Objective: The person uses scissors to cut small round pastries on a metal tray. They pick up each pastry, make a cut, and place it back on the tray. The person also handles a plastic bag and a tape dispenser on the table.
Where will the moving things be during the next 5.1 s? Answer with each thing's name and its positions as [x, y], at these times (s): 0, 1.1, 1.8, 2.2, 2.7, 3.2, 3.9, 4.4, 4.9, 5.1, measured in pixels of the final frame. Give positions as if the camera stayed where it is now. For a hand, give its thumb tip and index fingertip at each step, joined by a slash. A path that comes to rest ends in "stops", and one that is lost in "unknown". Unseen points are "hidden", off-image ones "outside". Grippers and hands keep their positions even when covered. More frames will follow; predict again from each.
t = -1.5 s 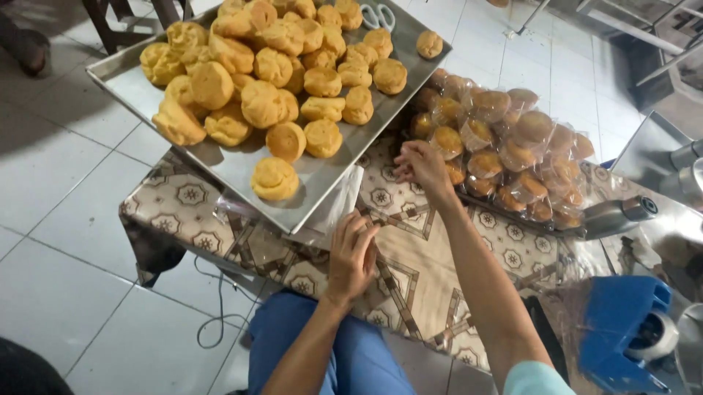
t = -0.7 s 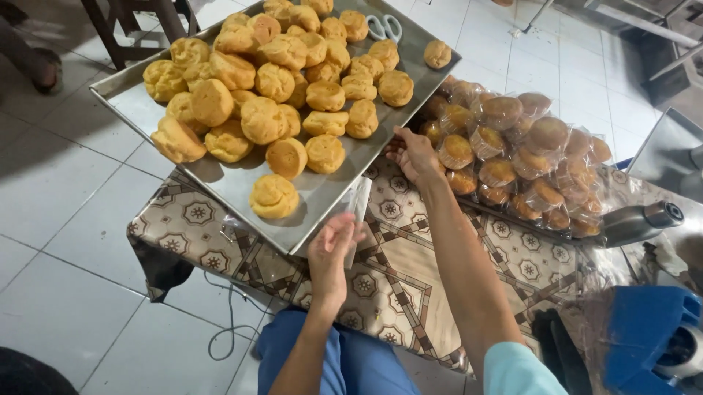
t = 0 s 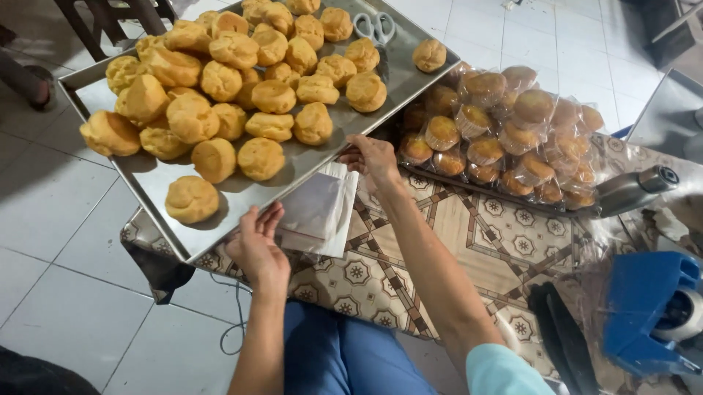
large metal baking tray: [253, 112] [237, 119] [250, 99] [264, 95] stops
white-handled scissors: [372, 33] [372, 33] [372, 33] [372, 33] [372, 33] [387, 126] [516, 221] [491, 259] [476, 267] [470, 268]
round golden pastry: [429, 55] [429, 55] [429, 55] [429, 55] [429, 55] [429, 55] [409, 164] [409, 150] [403, 158] [403, 158]
round golden pastry: [365, 91] [365, 91] [365, 91] [365, 91] [365, 91] [365, 91] [365, 91] [365, 91] [313, 144] [307, 142]
left hand: [257, 210]/[250, 208] [95, 188]/[99, 188] [108, 127]/[113, 133] [147, 174]/[133, 165] [362, 203]/[361, 191] [377, 196]/[361, 180] [409, 177]/[391, 143] [409, 152]/[387, 143] [331, 147]/[299, 112] [318, 154]/[284, 120]
right hand: [347, 139]/[347, 145] [322, 218]/[298, 226] [403, 190]/[385, 193] [411, 192]/[401, 187] [385, 118]/[369, 102] [414, 132]/[405, 109] [475, 242]/[464, 209] [478, 263]/[426, 247] [470, 265]/[420, 249] [469, 263]/[419, 248]

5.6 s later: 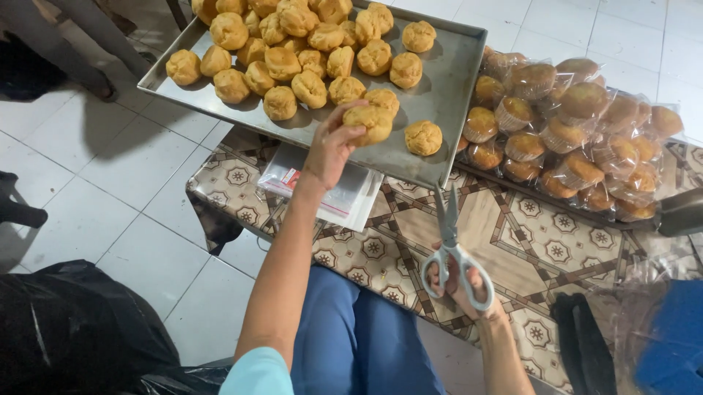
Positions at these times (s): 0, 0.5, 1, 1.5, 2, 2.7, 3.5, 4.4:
white-handled scissors: [450, 248] [436, 246] [439, 252] [447, 259] [443, 251] [443, 254] [445, 249] [451, 258]
round golden pastry: [368, 123] [394, 151] [398, 155] [403, 154] [422, 168] [426, 173] [430, 178] [425, 169]
left hand: [368, 125]/[369, 99] [404, 156]/[395, 124] [407, 164]/[403, 119] [418, 176]/[405, 122] [434, 197]/[429, 144] [439, 200]/[435, 149] [438, 215]/[438, 152] [435, 204]/[429, 143]
right hand: [477, 272]/[434, 247] [438, 281]/[425, 246] [442, 283]/[434, 249] [445, 287]/[437, 256] [442, 276]/[431, 247] [433, 274]/[432, 249] [443, 275]/[436, 249] [449, 282]/[445, 256]

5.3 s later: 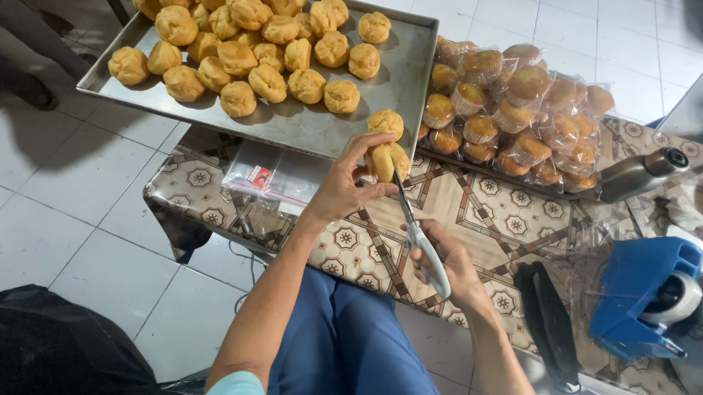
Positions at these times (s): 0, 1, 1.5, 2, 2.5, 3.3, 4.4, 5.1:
white-handled scissors: [414, 230] [423, 252] [419, 243] [423, 244] [403, 235] [402, 242] [437, 256] [430, 262]
round golden pastry: [388, 162] [353, 148] [362, 158] [364, 153] [366, 153] [357, 144] [395, 89] [395, 89]
left hand: [402, 192]/[395, 135] [340, 136]/[344, 121] [361, 166]/[361, 129] [373, 175]/[358, 123] [376, 184]/[357, 135] [364, 170]/[348, 127] [341, 103]/[354, 69] [354, 122]/[345, 87]
right hand: [410, 252]/[405, 232] [420, 277]/[418, 244] [439, 267]/[411, 248] [452, 255]/[402, 247] [426, 254]/[380, 246] [435, 254]/[374, 255] [431, 275]/[435, 253] [451, 253]/[418, 251]

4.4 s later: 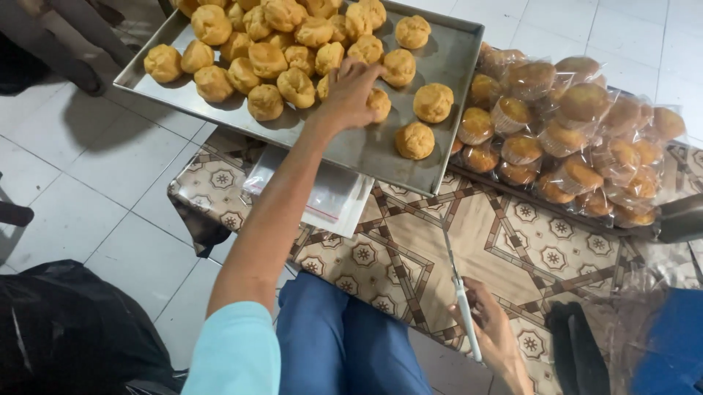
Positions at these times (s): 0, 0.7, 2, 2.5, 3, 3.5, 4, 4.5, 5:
white-handled scissors: [459, 287] [450, 294] [443, 302] [441, 298] [436, 297] [433, 300] [433, 298] [433, 302] [435, 294]
round golden pastry: [376, 105] [378, 114] [397, 189] [410, 205] [413, 206] [413, 214] stops
left hand: [369, 115]/[386, 80] [380, 141]/[373, 102] [397, 221]/[399, 159] [407, 237]/[415, 176] [408, 237]/[418, 179] [408, 243]/[419, 188] [415, 246]/[424, 191] [416, 247]/[418, 186] [415, 246]/[417, 191]
right hand: [450, 309]/[456, 283] [474, 286]/[439, 280] [450, 344]/[432, 292] [441, 311]/[427, 291] [428, 322]/[425, 289] [435, 332]/[422, 286] [429, 327]/[427, 290] [430, 330]/[422, 299] [429, 321]/[428, 292]

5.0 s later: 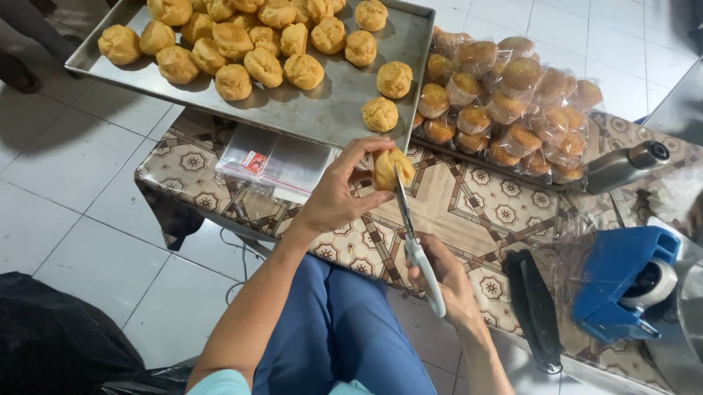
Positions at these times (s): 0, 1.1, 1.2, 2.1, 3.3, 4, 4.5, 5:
white-handled scissors: [413, 245] [416, 261] [414, 262] [390, 242] [382, 234] [387, 230] [396, 256] [419, 261]
round golden pastry: [392, 169] [349, 141] [343, 137] [355, 147] [357, 150] [359, 153] [352, 84] [359, 83]
left hand: [394, 196]/[392, 145] [341, 150]/[339, 123] [333, 144]/[332, 115] [355, 174]/[343, 125] [357, 181]/[341, 132] [360, 180]/[346, 137] [362, 100]/[343, 65] [358, 98]/[350, 66]
right hand: [410, 267]/[406, 246] [419, 287]/[406, 255] [420, 287]/[404, 262] [421, 254]/[361, 253] [401, 254]/[353, 241] [408, 252]/[357, 242] [411, 275]/[372, 269] [414, 283]/[415, 255]

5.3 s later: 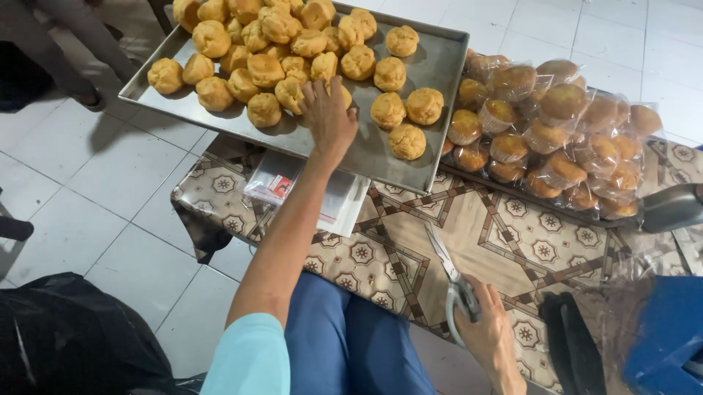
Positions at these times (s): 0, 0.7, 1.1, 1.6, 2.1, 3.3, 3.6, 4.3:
white-handled scissors: [457, 282] [474, 281] [511, 273] [540, 270] [545, 263] [552, 270] stops
pack of clear plastic bags: [297, 187] [297, 187] [297, 187] [297, 194] [291, 187] [241, 175] [245, 181] hidden
stack of white paper sheets: [346, 211] [346, 211] [346, 211] [346, 211] [346, 211] [331, 195] [329, 194] [260, 186]
left hand: [356, 111]/[340, 78] [339, 123]/[328, 104] [266, 190]/[257, 186] [313, 181]/[270, 158] [282, 189]/[251, 152] [227, 177]/[218, 160] [248, 168]/[234, 146] [229, 164]/[213, 142]
right hand: [448, 302]/[463, 278] [471, 303]/[487, 281] [515, 291]/[527, 279] [541, 293]/[552, 278] [539, 272]/[547, 262] [337, 201]/[360, 193] [336, 193]/[348, 192] [412, 248]/[409, 240]

